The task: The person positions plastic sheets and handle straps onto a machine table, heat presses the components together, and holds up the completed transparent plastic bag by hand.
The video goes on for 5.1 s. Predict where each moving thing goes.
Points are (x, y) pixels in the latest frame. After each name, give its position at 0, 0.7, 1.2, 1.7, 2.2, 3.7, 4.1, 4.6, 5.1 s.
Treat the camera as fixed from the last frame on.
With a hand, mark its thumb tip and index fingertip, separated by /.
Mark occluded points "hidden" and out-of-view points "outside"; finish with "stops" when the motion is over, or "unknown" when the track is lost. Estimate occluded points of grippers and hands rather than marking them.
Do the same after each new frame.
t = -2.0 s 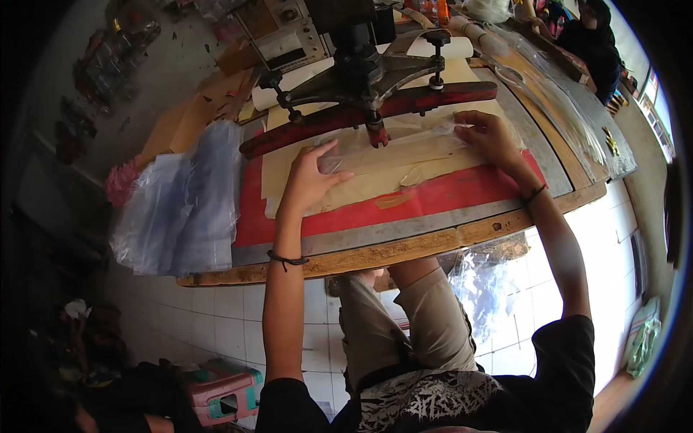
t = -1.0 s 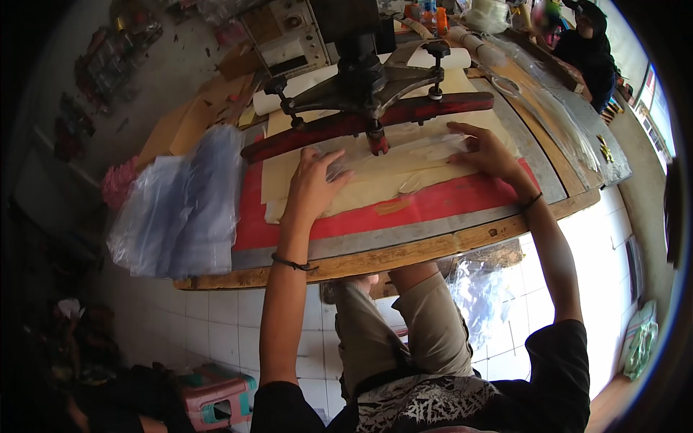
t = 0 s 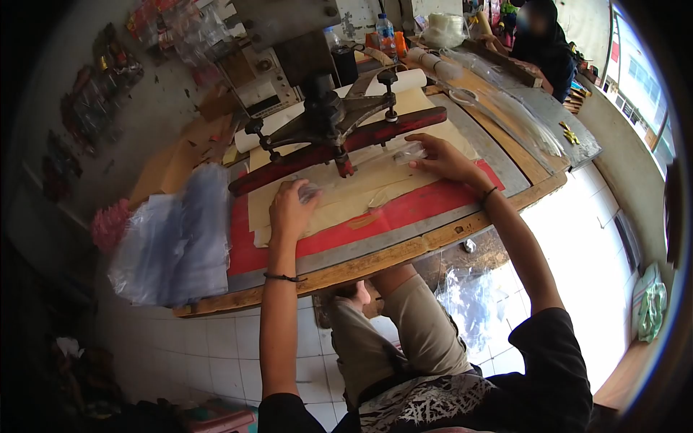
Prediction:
right hand: (412, 164)/(406, 139) (411, 155)/(411, 143) (412, 155)/(411, 140) (413, 156)/(414, 139) (410, 166)/(409, 142) (411, 163)/(408, 138) (447, 195)/(446, 174) (386, 286)/(378, 286) (375, 273)/(369, 282)

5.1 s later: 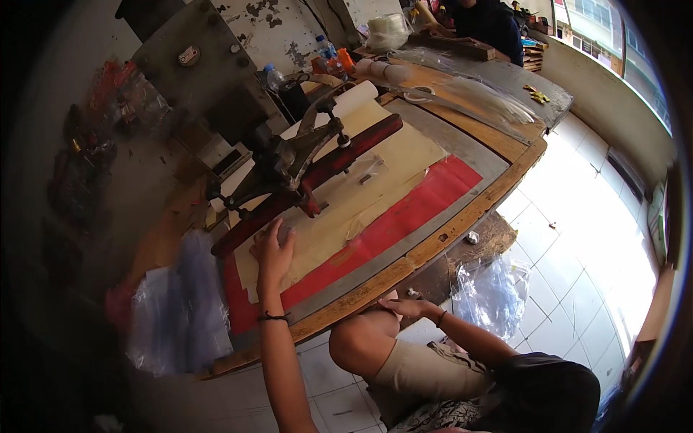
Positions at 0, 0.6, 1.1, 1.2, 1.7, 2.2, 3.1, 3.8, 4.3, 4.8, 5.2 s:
left hand: (292, 235)/(279, 219) (294, 235)/(280, 221) (294, 233)/(279, 219) (294, 234)/(277, 221) (296, 232)/(280, 221) (298, 232)/(283, 219) (295, 237)/(283, 218) (305, 235)/(295, 215) (293, 232)/(270, 221) (291, 227)/(278, 223) (294, 229)/(277, 218)
right hand: (374, 299)/(373, 307) (378, 302)/(376, 306) (384, 302)/(384, 305) (380, 302)/(376, 308) (374, 322)/(373, 323) (377, 180)/(366, 171) (378, 198)/(369, 177) (379, 182)/(369, 177) (378, 175)/(366, 168) (381, 170)/(364, 167) (384, 168)/(364, 164)

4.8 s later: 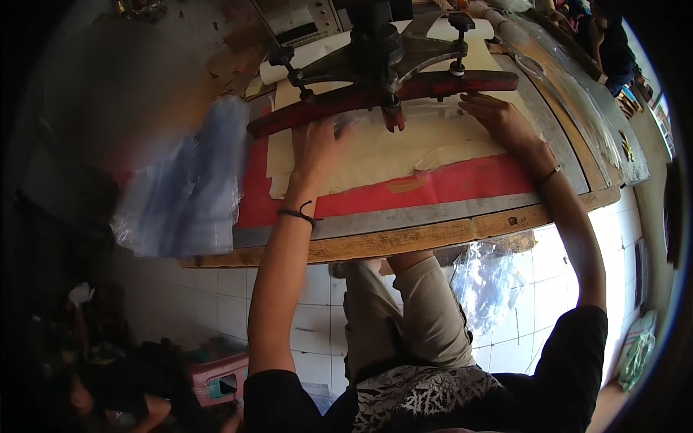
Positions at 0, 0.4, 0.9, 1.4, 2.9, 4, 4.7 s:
clear plastic strip: (398, 117) (402, 117) (404, 111) (406, 111) (403, 113) (415, 114) (418, 115)
left hand: (353, 127)/(337, 117) (355, 130)/(338, 111) (356, 125)/(339, 100) (357, 120)/(336, 100) (352, 126)/(338, 114) (383, 137)/(375, 127) (381, 136)/(373, 133)
right hand: (478, 116)/(463, 102) (481, 115)/(463, 99) (478, 113)/(461, 95) (460, 122)/(461, 94) (467, 129)/(463, 103) (480, 123)/(473, 107) (479, 119)/(474, 110)

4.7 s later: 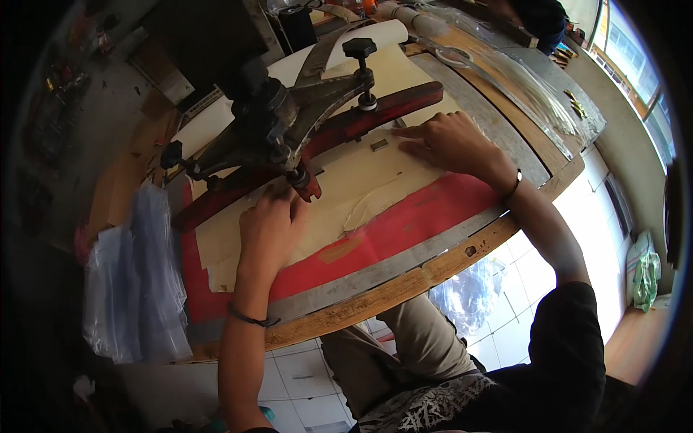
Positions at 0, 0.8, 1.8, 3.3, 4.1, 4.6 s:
left hand: (300, 200)/(291, 197) (301, 201)/(291, 191) (300, 199)/(291, 186) stops

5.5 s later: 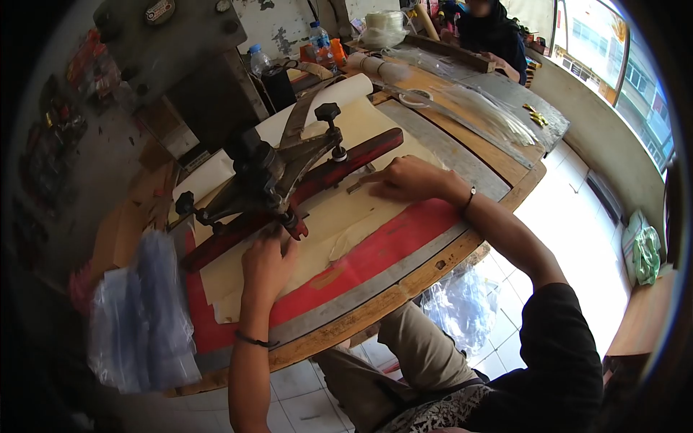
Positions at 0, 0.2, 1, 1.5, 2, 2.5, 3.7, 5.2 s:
right hand: (377, 191)/(364, 182) (378, 191)/(364, 183) (394, 147)/(394, 140) (618, 123)/(605, 106) (609, 131)/(597, 117) (620, 142)/(608, 126) (614, 137)/(603, 124) (611, 118)/(601, 110)

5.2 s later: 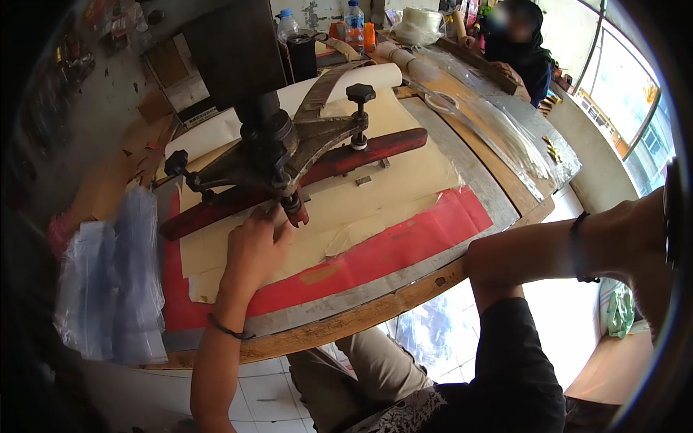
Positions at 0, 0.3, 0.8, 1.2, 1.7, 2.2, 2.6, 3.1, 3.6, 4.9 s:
left hand: (288, 226)/(281, 205) (286, 227)/(281, 209) (287, 227)/(278, 206) (289, 227)/(279, 203) (282, 228)/(271, 209) (278, 228)/(260, 205) (271, 226)/(250, 211) (269, 227)/(248, 217) (266, 229)/(242, 212) (277, 233)/(253, 207)
right hand: (637, 182)/(629, 171) (633, 177)/(624, 166) (643, 225)/(631, 203) (385, 216)/(376, 196) (367, 198)/(372, 172) (364, 200)/(378, 177) (364, 197)/(378, 175) (365, 194)/(371, 173) (371, 194)/(372, 175) (361, 208)/(363, 170)

